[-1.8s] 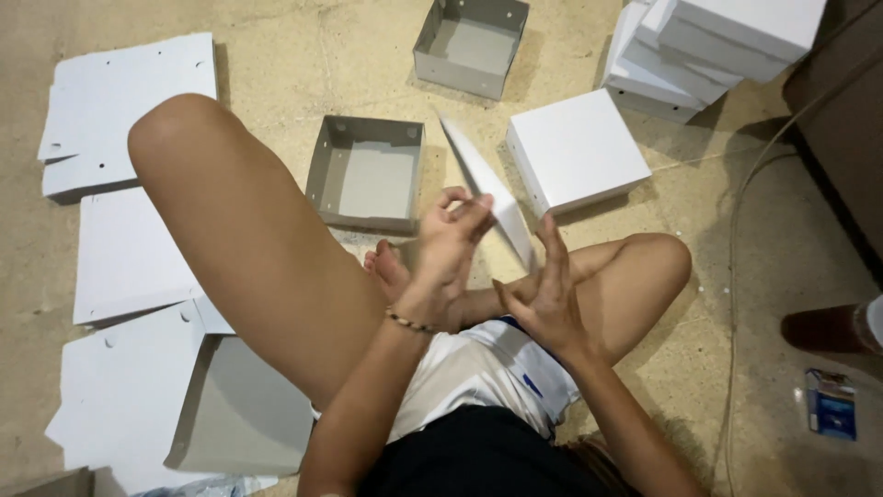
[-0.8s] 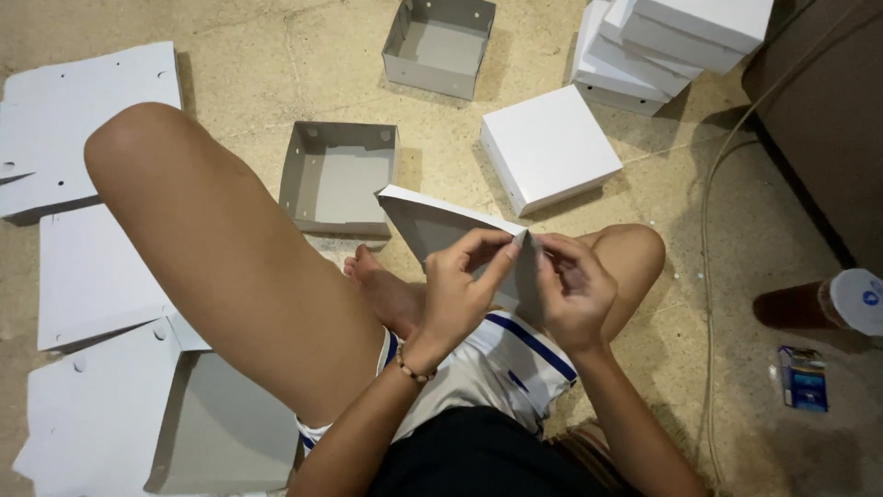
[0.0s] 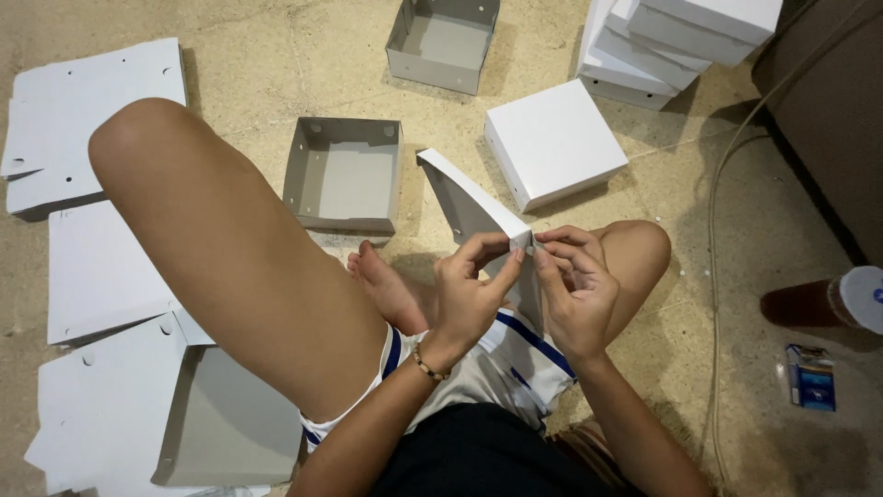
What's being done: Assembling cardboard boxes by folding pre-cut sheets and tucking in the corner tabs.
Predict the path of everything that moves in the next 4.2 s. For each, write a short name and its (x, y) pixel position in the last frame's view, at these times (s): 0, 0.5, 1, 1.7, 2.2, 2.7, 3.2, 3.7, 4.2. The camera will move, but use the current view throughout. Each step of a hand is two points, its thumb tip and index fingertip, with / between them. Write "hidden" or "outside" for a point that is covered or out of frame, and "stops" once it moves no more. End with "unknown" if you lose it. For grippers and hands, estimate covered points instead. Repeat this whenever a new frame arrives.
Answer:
white cardboard box lid: (480, 225) (469, 233) (471, 225) (476, 216) (471, 221) (469, 222) (475, 217) (460, 228) (462, 217)
left hand: (521, 252)/(518, 241) (527, 260)/(526, 245) (521, 253)/(526, 241) (525, 256)/(526, 241) (528, 255)/(521, 245) (517, 250)/(517, 256) (515, 253)/(522, 241) (515, 251)/(519, 234) (503, 242)/(496, 223)
right hand: (536, 254)/(537, 247) (532, 252)/(532, 246) (535, 252)/(537, 246) (530, 257)/(529, 249) (538, 249)/(537, 246) (532, 253)/(534, 248) (523, 252)/(526, 246) (520, 252)/(528, 238) (495, 271)/(498, 226)

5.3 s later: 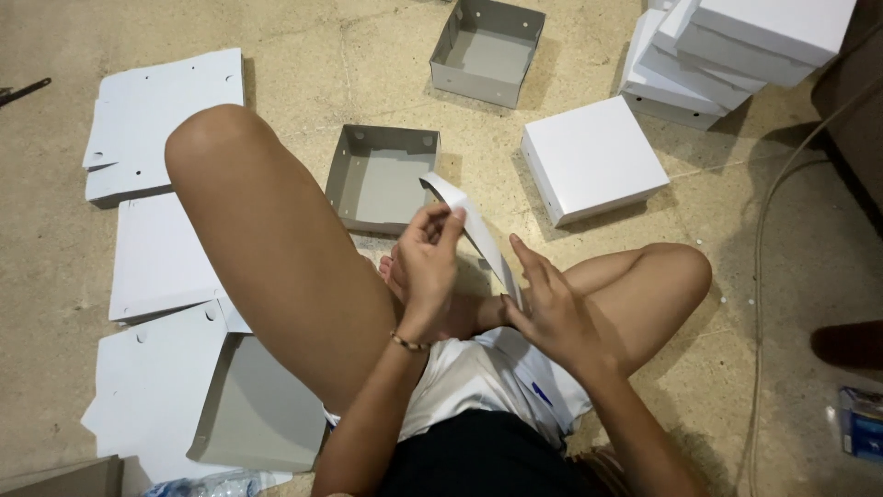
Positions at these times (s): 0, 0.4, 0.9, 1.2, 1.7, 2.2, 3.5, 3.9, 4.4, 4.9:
white cardboard box lid: (476, 246) (495, 231) (508, 200) (532, 202) (483, 212) (479, 203) (485, 208) (476, 210) stops
left hand: (459, 212)/(457, 207) (457, 167)/(428, 164) (515, 254)/(512, 231) (525, 259)/(529, 244) (526, 259)/(516, 248) (506, 249)/(505, 238) (525, 280)/(518, 267) (518, 276)/(514, 270) (515, 275)/(512, 272) (511, 272)/(511, 274)
right hand: (509, 299)/(514, 236) (539, 291)/(541, 258) (517, 288)/(538, 249) (539, 261)/(550, 260) (519, 289)/(528, 258) (520, 279)/(516, 266) (527, 268)/(530, 263) (521, 273)/(522, 269) stops

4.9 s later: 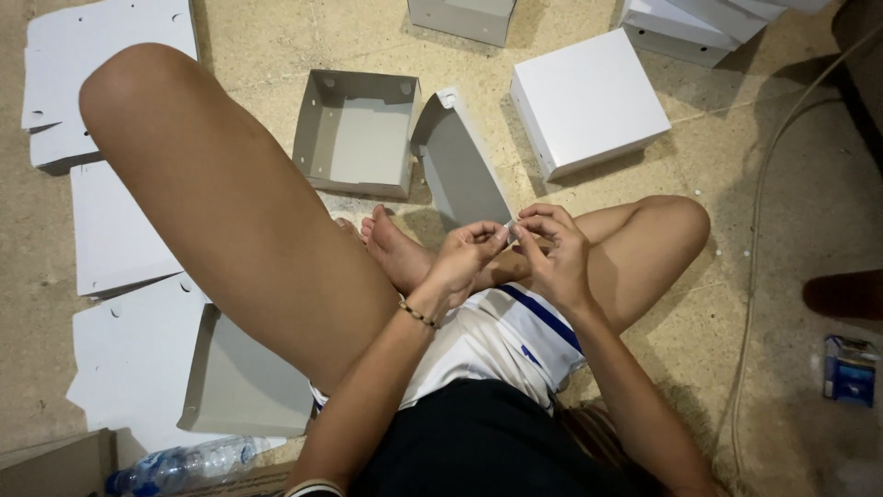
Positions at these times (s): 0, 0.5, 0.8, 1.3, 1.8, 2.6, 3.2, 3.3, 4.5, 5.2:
white cardboard box lid: (459, 166) (460, 168) (458, 164) (461, 163) (466, 160) (489, 153) (531, 205) (523, 198) (503, 220) (512, 199)
left hand: (504, 231)/(504, 232) (502, 231)/(499, 226) (502, 232)/(497, 220) (498, 228)/(495, 220) (498, 224)/(488, 216) (480, 179)/(460, 190) (523, 177)/(532, 180) (565, 208)/(549, 193) (560, 222)/(559, 214) (548, 225)/(548, 217)
right hand: (516, 227)/(515, 225) (508, 232)/(509, 229) (507, 228)/(508, 223) (508, 230)/(508, 227) (507, 231)/(507, 224) (492, 254)/(532, 193) (588, 207)/(609, 201) (577, 214)/(584, 214) (575, 213)/(575, 207) (559, 222)/(563, 216)

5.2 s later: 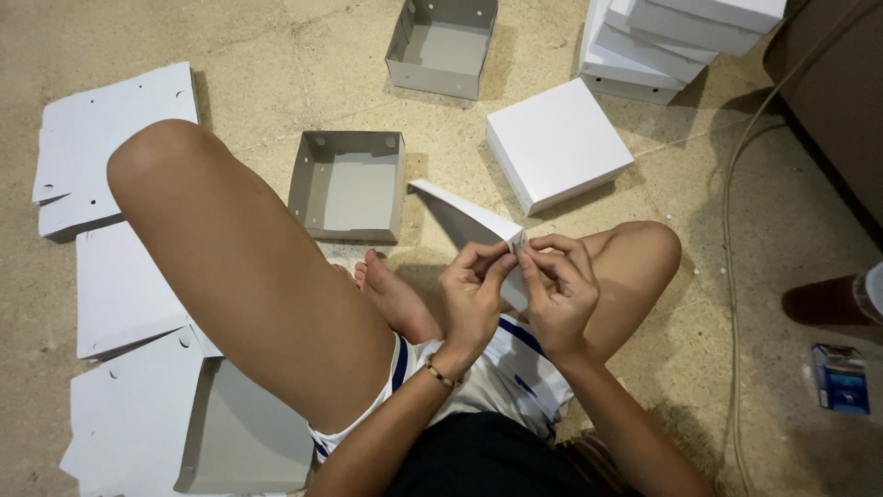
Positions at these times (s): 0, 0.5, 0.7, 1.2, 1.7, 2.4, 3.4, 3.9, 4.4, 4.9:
white cardboard box lid: (476, 235) (474, 233) (470, 227) (451, 234) (499, 203) (498, 210) (455, 213) (445, 210) (438, 203) (447, 197)
left hand: (512, 256)/(511, 249) (503, 239)/(493, 232) (478, 208)/(473, 212) (379, 185)/(377, 190) (541, 265)/(509, 211) (504, 267)/(489, 256) (497, 273)/(492, 262) (490, 273)/(489, 251) (469, 250)/(460, 241) (392, 232)/(378, 195)
right hand: (520, 253)/(523, 247) (490, 266)/(497, 237) (487, 277)/(504, 223) (496, 288)/(511, 247) (522, 263)/(523, 233) (517, 249)/(520, 247) (504, 257)/(502, 256) (493, 261)/(491, 256) (495, 294)/(490, 248) (498, 235)/(512, 217)

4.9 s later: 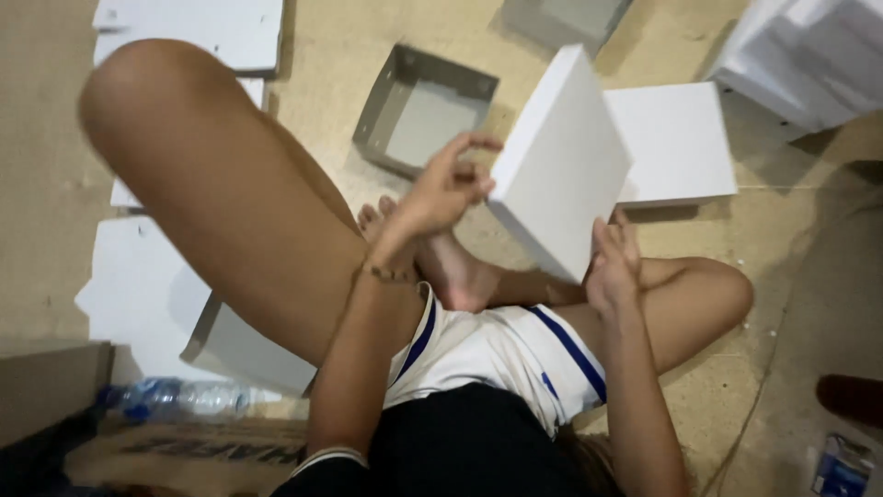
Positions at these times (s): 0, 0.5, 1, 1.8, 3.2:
white cardboard box lid: (561, 163) (445, 111) (431, 102) (433, 109) (514, 4)
grey-lined cardboard box base: (425, 115) (425, 115) (425, 115) (432, 123) (510, 23)
left hand: (498, 186)/(496, 140) (375, 124)/(368, 117) (362, 117)/(352, 120) (366, 137)/(364, 142) (474, 37)/(443, 32)
right hand: (597, 219)/(616, 203) (487, 139)/(515, 124) (465, 135)/(495, 138) (464, 156)/(474, 156) (551, 155)/(541, 156)

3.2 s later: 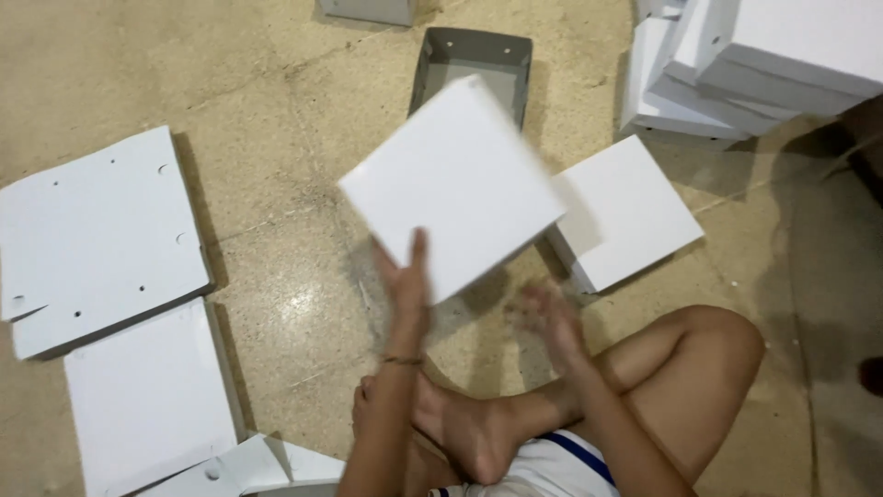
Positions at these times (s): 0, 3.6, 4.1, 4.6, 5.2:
white cardboard box lid: (453, 186) (636, 226) stops
grey-lined cardboard box base: (455, 207) (628, 240) stops
pre-cut grey and white cardboard sheet: hidden hidden (156, 218) (267, 268) (301, 278)
pre-cut grey and white cardboard sheet: hidden hidden (413, 268) (389, 243) (321, 270)
right hand: (542, 289)/(528, 282) (473, 273)/(466, 243) (446, 232)/(454, 221) (365, 221)/(367, 158) (357, 284)/(355, 246)

